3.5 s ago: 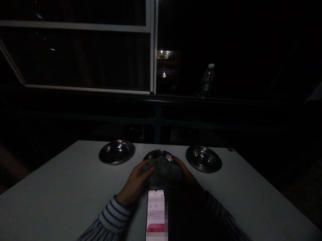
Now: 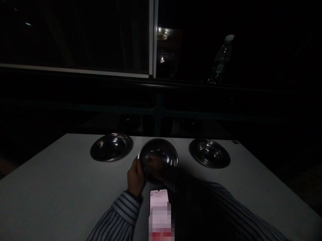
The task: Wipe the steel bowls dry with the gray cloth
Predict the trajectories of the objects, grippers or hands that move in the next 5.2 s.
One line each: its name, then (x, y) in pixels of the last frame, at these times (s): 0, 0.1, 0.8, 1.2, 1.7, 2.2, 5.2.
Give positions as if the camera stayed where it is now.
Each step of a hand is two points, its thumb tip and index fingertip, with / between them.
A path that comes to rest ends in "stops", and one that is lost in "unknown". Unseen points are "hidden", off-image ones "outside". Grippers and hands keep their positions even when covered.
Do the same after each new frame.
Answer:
steel bowl: (158, 159) (157, 158) (156, 158) (154, 157) (154, 156) (153, 156) (151, 157)
gray cloth: (148, 167) (149, 157) (148, 165) (148, 170) (156, 165) (158, 167) (146, 171)
left hand: (140, 161)/(142, 156) (139, 161)/(140, 155) (138, 161)/(138, 155) (137, 160)/(136, 154) (137, 160)/(135, 155) (135, 160)/(135, 153) (132, 158)/(134, 155)
right hand: (148, 168)/(145, 169) (150, 158)/(147, 157) unknown

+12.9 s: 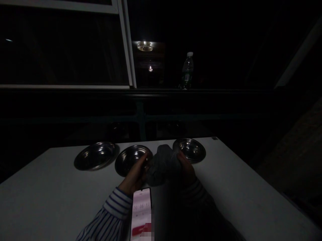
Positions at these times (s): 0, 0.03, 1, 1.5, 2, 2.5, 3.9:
steel bowl: (133, 161) (133, 161) (134, 159) (138, 158) (137, 166) (135, 169) (133, 170)
gray cloth: (163, 165) (163, 165) (161, 157) (160, 154) (141, 157) (137, 159) (134, 152)
left hand: (149, 152)/(154, 154) (151, 153)/(156, 154) (142, 177)/(143, 174) (131, 154)/(134, 154) (131, 155)/(134, 157) (130, 156)/(134, 157) (125, 159)/(129, 158)

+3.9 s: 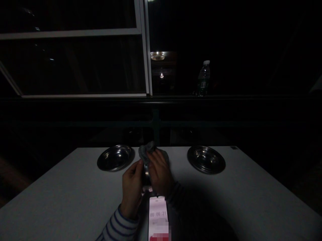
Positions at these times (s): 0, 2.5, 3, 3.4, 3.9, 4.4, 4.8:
steel bowl: (150, 174) (149, 175) (151, 173) (152, 171) (158, 165) (152, 166) (154, 177)
gray cloth: (152, 156) (149, 161) (146, 173) (186, 158) (153, 173) (154, 167) (158, 156)
right hand: (152, 160)/(146, 151) (151, 172)/(146, 161) (149, 180)/(143, 169) (192, 161)/(187, 153) (148, 188)/(142, 181) (151, 181)/(146, 167) (157, 163)/(151, 158)

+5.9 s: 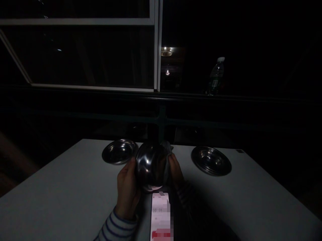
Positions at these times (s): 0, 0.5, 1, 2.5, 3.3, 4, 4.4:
steel bowl: (152, 166) (150, 160) (151, 162) (146, 161) (151, 161) (152, 166) (153, 169)
gray cloth: (168, 159) (153, 163) (172, 161) (161, 164) (152, 164) (166, 156) (160, 156)
left hand: (139, 160)/(143, 160) (140, 158)/(142, 160) (136, 156)/(140, 153) (130, 157)/(137, 154) (147, 166)/(146, 171) unknown
right hand: (170, 152)/(164, 149) (144, 183)/(139, 175) (159, 179)/(158, 165) (155, 181)/(154, 165) (149, 171)/(143, 163) (165, 157)/(160, 149) (166, 157)/(160, 154)

